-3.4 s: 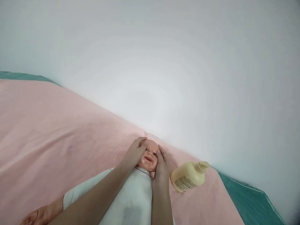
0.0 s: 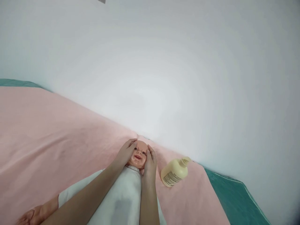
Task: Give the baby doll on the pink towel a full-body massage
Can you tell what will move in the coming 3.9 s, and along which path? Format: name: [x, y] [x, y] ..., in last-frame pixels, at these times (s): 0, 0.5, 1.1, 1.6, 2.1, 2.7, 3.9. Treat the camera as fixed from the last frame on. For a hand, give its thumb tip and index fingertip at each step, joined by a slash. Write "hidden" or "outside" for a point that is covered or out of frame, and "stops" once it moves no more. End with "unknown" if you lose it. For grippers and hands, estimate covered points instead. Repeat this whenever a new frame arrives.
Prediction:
left hand: [135, 142]/[137, 140] [132, 158]/[129, 147] [132, 162]/[128, 147] [128, 154]/[128, 145] [131, 162]/[128, 145] [131, 157]/[128, 145] [130, 157]/[128, 145]
right hand: [147, 149]/[147, 145] [142, 162]/[149, 153] stops

